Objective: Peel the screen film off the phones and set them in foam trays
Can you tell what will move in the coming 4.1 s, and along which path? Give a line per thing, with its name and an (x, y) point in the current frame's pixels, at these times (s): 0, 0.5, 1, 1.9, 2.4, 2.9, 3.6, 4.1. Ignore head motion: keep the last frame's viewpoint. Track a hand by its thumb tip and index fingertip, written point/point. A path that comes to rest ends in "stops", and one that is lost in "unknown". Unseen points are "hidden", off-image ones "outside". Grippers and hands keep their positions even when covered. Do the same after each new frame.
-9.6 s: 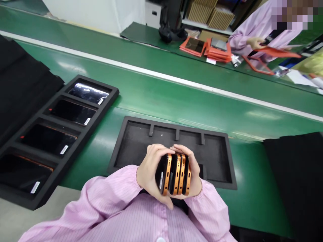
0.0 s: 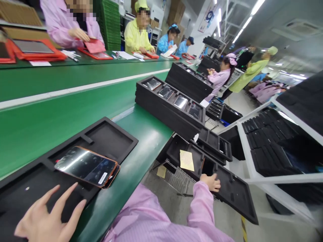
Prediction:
orange-edged phone: (87, 166) (87, 166) (89, 160) (41, 165) outside outside outside outside
orange-edged phone: hidden hidden hidden (38, 158) outside outside outside outside
orange-edged phone: hidden hidden hidden (43, 153) outside outside outside outside
right hand: (206, 175)/(214, 173) (135, 153)/(138, 145) unknown

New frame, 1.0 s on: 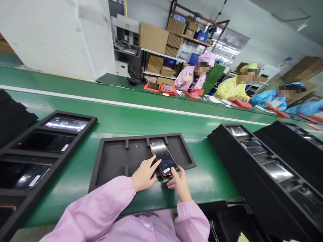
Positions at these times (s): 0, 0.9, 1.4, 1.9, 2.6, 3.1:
orange-edged phone: (164, 157) (161, 145) (134, 145) (134, 149) stops
orange-edged phone: hidden (165, 142) (137, 143) (137, 146) stops
orange-edged phone: hidden (168, 141) (142, 142) (141, 145) stops
left hand: (153, 174)/(160, 160) (163, 155)/(162, 128) (143, 162)/(133, 128) (143, 155)/(135, 132) (143, 156)/(137, 135) (143, 156)/(137, 135)

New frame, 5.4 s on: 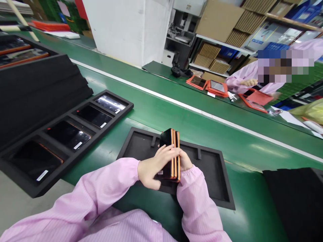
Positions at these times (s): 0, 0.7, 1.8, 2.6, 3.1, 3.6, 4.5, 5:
orange-edged phone: (168, 153) (154, 163) (152, 161) (153, 162) (154, 163) (154, 164) (153, 163) (157, 158)
orange-edged phone: (175, 155) (159, 163) (156, 162) (157, 162) (159, 164) (159, 164) (158, 164) (163, 158)
orange-edged phone: (179, 156) (163, 164) (161, 163) (163, 164) (164, 165) (164, 165) (162, 164) (169, 159)
left hand: (162, 184)/(179, 155) (167, 138)/(170, 139) (155, 159)/(165, 138) (159, 158)/(167, 139) (162, 157)/(169, 141) (163, 154)/(169, 142) (161, 158)/(169, 137) (158, 186)/(167, 137)
right hand: (170, 146)/(162, 148) (156, 155)/(167, 135) (160, 156)/(164, 135) (157, 158)/(166, 136) (162, 154)/(167, 138) (166, 154)/(168, 138) (156, 158)/(165, 136) unknown

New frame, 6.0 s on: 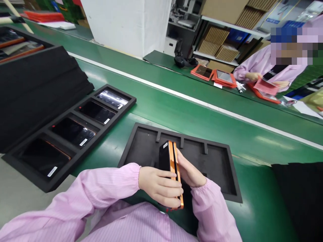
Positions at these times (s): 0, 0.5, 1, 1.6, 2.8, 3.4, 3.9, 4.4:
orange-edged phone: (166, 165) (171, 142) (165, 140) (165, 158) (172, 164) (143, 148) (159, 143) (173, 138)
orange-edged phone: (173, 168) (179, 154) (173, 155) (170, 157) (181, 165) (165, 162) (165, 162) (181, 157)
orange-edged phone: (178, 171) (185, 155) (177, 156) (174, 157) (186, 168) (187, 163) (189, 165) (198, 182)
black foam tray: (181, 160) (181, 160) (181, 160) (181, 160) (181, 160) (181, 160) (181, 160) (197, 172)
left hand: (171, 207)/(170, 204) (158, 150)/(172, 135) (174, 130)/(171, 117) (175, 138)/(171, 133) (178, 195)/(183, 195) (125, 159)/(149, 167) unknown
right hand: (174, 157)/(170, 145) (174, 143)/(176, 131) (168, 144)/(171, 130) (169, 142)/(171, 129) (179, 168)/(173, 173) (183, 157)/(180, 150) (204, 164)/(212, 154) outside/(247, 241)

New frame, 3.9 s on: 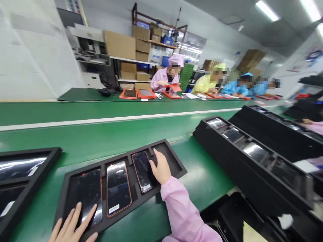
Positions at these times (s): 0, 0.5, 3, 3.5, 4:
orange-edged phone: (106, 173) (120, 159) hidden hidden hidden
orange-edged phone: (118, 188) (136, 169) hidden hidden hidden
orange-edged phone: (144, 171) (158, 178) hidden hidden hidden
black foam tray: (121, 186) (145, 173) (175, 142) stops
black foam tray: (20, 188) hidden (90, 197) (107, 202) (122, 192)
right hand: (153, 161)/(155, 150) (197, 204)/(202, 189) (153, 168)/(162, 156) unknown

